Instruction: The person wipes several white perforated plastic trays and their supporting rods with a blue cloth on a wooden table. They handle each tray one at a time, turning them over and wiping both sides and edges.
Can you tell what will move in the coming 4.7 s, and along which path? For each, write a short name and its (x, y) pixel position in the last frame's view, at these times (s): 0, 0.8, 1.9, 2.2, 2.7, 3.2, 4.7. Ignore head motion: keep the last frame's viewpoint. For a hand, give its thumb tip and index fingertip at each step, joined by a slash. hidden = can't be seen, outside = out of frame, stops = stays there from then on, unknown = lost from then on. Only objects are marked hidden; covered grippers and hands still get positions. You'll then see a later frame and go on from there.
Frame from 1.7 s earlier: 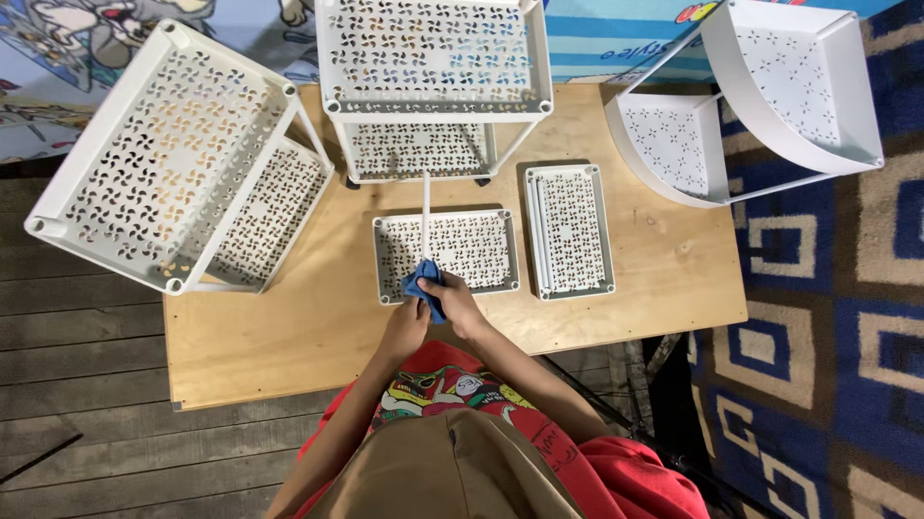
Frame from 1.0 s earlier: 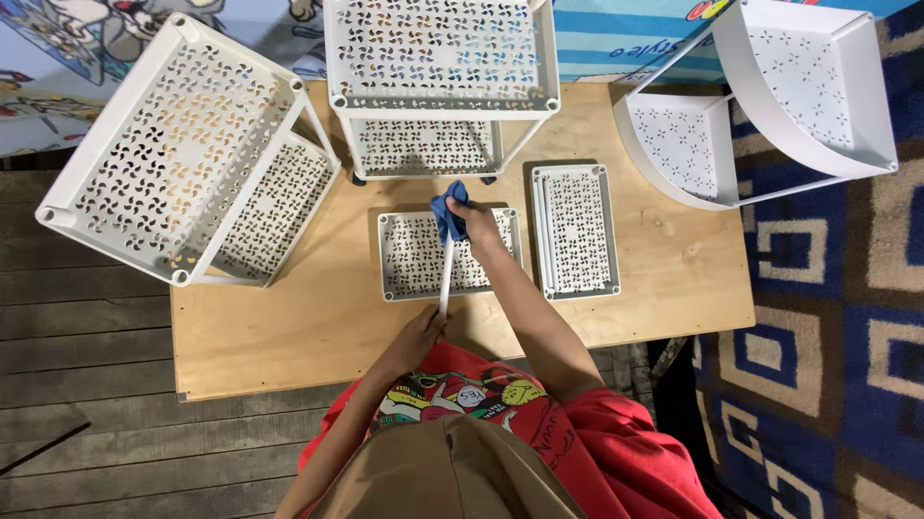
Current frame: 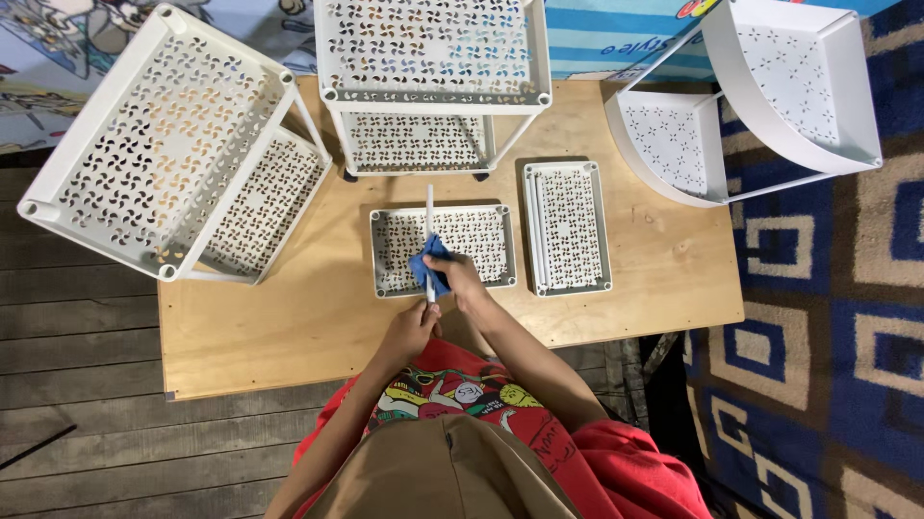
blue cloth: (430, 265) (456, 210) (521, 231) (482, 262) (467, 252) (509, 256) (583, 260)
white plastic rod: (430, 248) (438, 263) (437, 237) (442, 237) (439, 230) (445, 221) (445, 221)
left hand: (435, 307)/(437, 315) (423, 315)/(428, 327) (398, 249)/(390, 242) (397, 246)/(388, 238) (395, 242)/(388, 232) (451, 245)/(454, 235) (555, 280)/(544, 271)
right hand: (426, 259)/(425, 259) (455, 204)/(452, 204) (519, 226)/(531, 214) (478, 262)/(485, 242) (465, 253)/(478, 229) (509, 251)/(517, 241) (587, 261)/(594, 250)

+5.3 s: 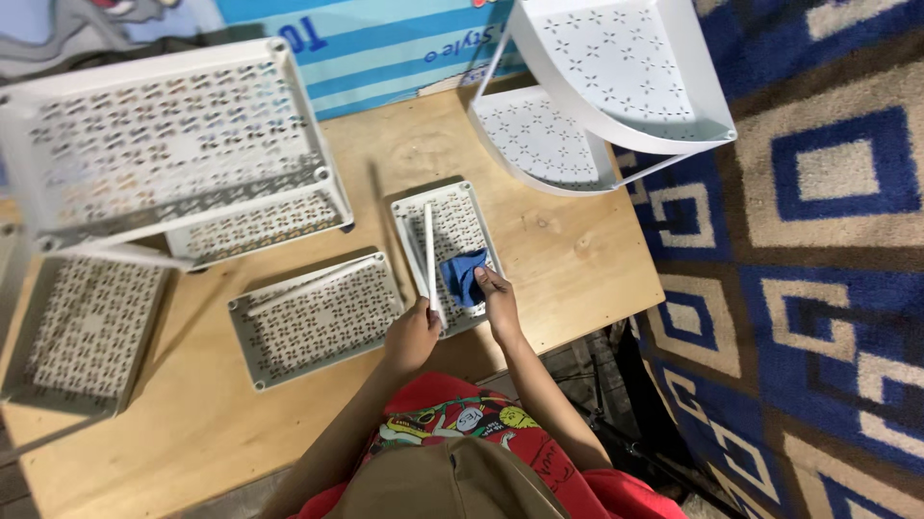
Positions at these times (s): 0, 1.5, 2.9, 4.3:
blue cloth: (462, 277) (280, 365) (290, 364) (278, 369)
white plastic rod: (430, 262) (278, 314) (286, 295) (269, 312)
left hand: (436, 312)/(428, 309) (297, 388)/(309, 392) (299, 376)/(301, 376) (284, 372)/(305, 387)
right hand: (478, 270)/(468, 273) (277, 383)/(282, 370) (287, 354)/(290, 357) (265, 372)/(269, 371)

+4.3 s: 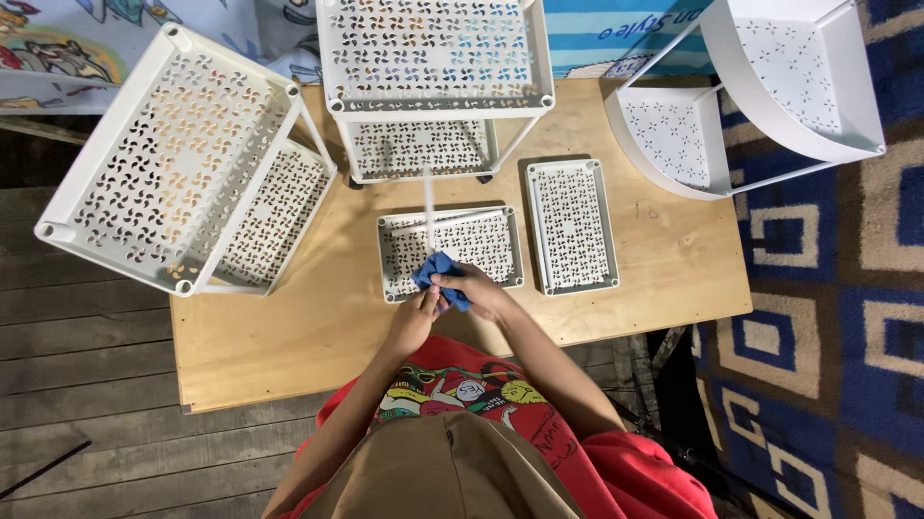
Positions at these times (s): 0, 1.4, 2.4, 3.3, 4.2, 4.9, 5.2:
blue cloth: (442, 278) (442, 283) (463, 201) (448, 272) (498, 226) (480, 276) (463, 268)
white plastic rod: (430, 231) (440, 227) (449, 245) (446, 227) (445, 258) (444, 234) (443, 229)
left hand: (435, 287)/(442, 308) (433, 288)/(435, 302) (444, 302)/(443, 313) (438, 296)/(445, 314) (398, 297)/(396, 295) (397, 256)/(396, 247) (398, 248)/(392, 241)
right hand: (433, 277)/(431, 279) (437, 281)/(432, 280) (455, 190)/(451, 191) (442, 268)/(436, 262) (486, 222)/(488, 217) (481, 272)/(486, 254) (461, 262)/(470, 239)

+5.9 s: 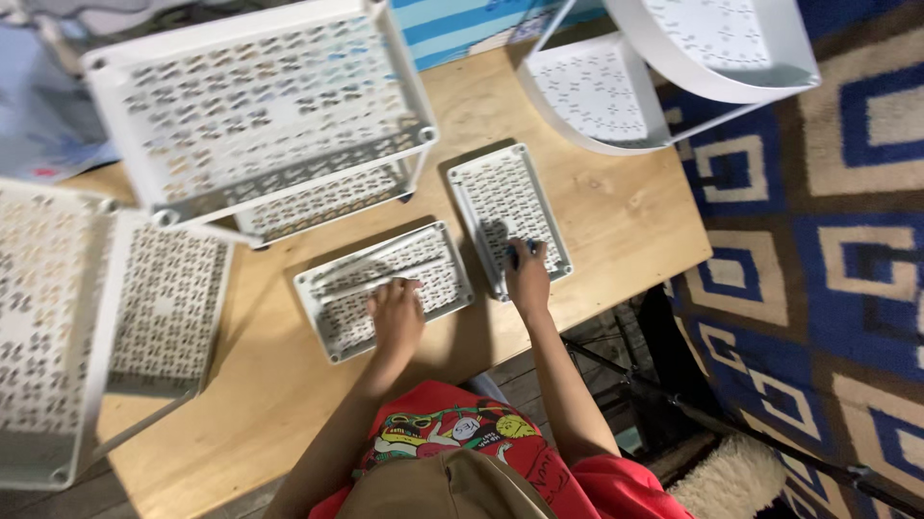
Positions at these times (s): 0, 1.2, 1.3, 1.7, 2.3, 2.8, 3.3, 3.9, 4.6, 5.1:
blue cloth: (515, 254) (524, 259) (528, 259) (533, 269) (479, 295) (402, 330) (362, 336) (369, 249) (372, 346) (378, 268)
white plastic rod: hidden (516, 213) (519, 222) (518, 222) (447, 262) (378, 277) (349, 289) (379, 309) (356, 282) (380, 301)
left hand: (416, 299)/(417, 285) (508, 261)/(509, 231) (509, 262)/(510, 236) (511, 299)/(507, 298) (455, 341)/(461, 336) (397, 353)/(400, 356) (376, 362)/(371, 359) (392, 375)/(392, 380) (376, 358)/(378, 354) (392, 373)/(396, 378)
right hand: (506, 262)/(508, 244) (513, 262)/(518, 254) (516, 260)/(520, 254) (519, 267)/(524, 260) (487, 285)/(477, 283) (407, 323)/(403, 327) (360, 343)/(360, 338) (358, 250)/(360, 248) (364, 351)/(361, 342) (367, 272)/(369, 268)

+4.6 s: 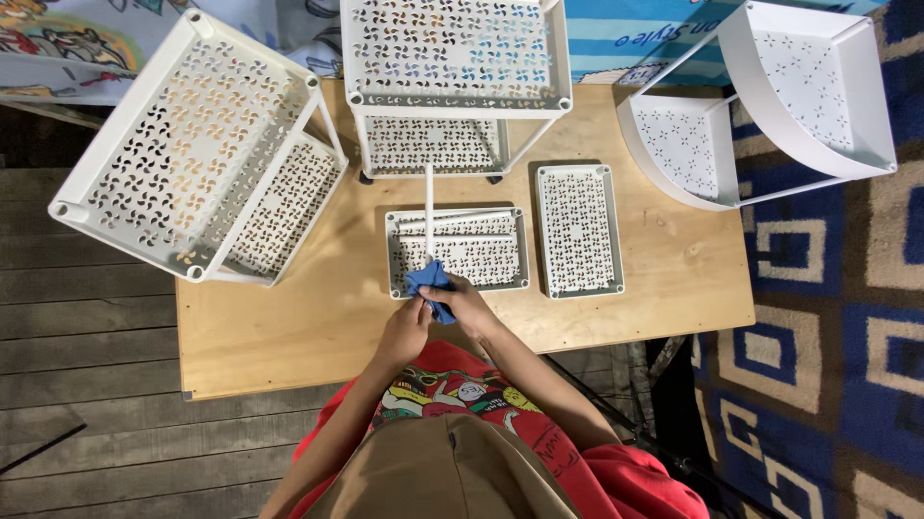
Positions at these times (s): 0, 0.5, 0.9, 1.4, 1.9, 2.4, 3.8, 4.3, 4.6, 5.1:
blue cloth: (430, 288) (453, 224) (456, 203) (434, 274) (455, 209) (458, 192) (457, 197) (434, 266) (437, 268) (451, 206)
white plastic rod: (429, 232) (449, 251) (444, 246) (443, 224) (452, 245) (446, 243) (451, 256) (439, 232) (441, 241) (443, 260)
left hand: (427, 305)/(427, 303) (441, 317)/(442, 326) (429, 306)/(430, 311) (429, 294)/(431, 297) (446, 310)/(447, 316) (440, 299)/(444, 311) (448, 328)/(447, 332) (437, 300)/(437, 294) (438, 307)/(436, 310) (436, 332)/(432, 326)
right hand: (424, 289)/(420, 284) (445, 223)/(443, 224) (451, 198)/(446, 204) (429, 282)/(428, 282) (450, 209)/(447, 212) (460, 182)/(444, 199) (450, 195)/(449, 197) (433, 271)/(431, 265) (431, 271)/(430, 269) (442, 204)/(439, 206)

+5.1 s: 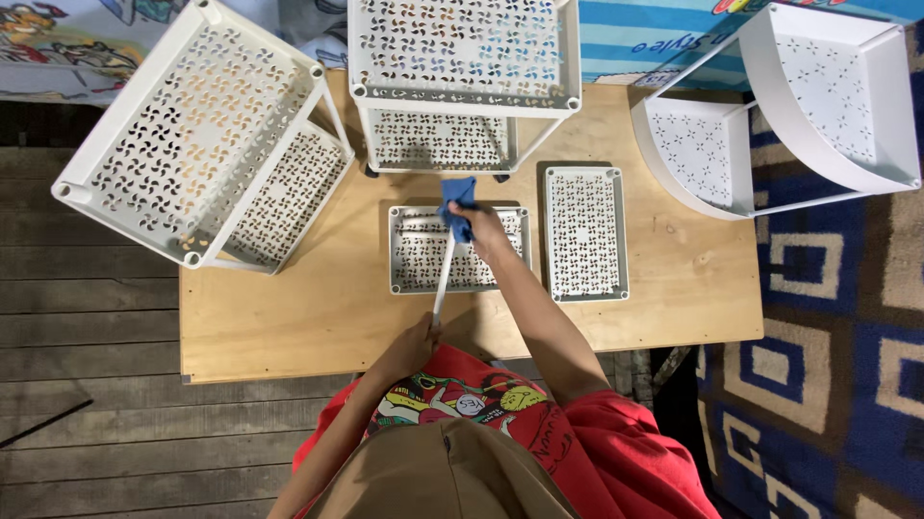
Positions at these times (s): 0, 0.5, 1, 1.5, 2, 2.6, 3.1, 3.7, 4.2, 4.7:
blue cloth: (458, 206) (516, 237) (500, 270) (480, 252) (492, 259) (613, 245) (582, 241) (600, 245) (601, 251) (624, 255)
white plastic rod: (448, 259) (454, 258) (458, 236) stops
white plastic rod: hidden hidden hidden hidden hidden hidden (554, 223) (574, 225) (590, 221) (604, 220)
left hand: (437, 332)/(434, 326) (401, 279)/(407, 267) (410, 234)/(415, 224) (421, 244)/(422, 231) (427, 242)/(432, 229) (550, 263)/(556, 239) (555, 246)/(549, 223) (572, 255)/(561, 228) (576, 254)/(585, 231) (583, 286)/(583, 281)
right hand: (449, 204)/(445, 206) (511, 235)/(511, 234) (497, 272)/(502, 264) (474, 258)/(486, 242) (492, 261)/(502, 249) (595, 263)/(601, 240) (571, 262)/(580, 240) (584, 254)/(596, 244) (587, 253)/(593, 250) (611, 250)/(624, 236)

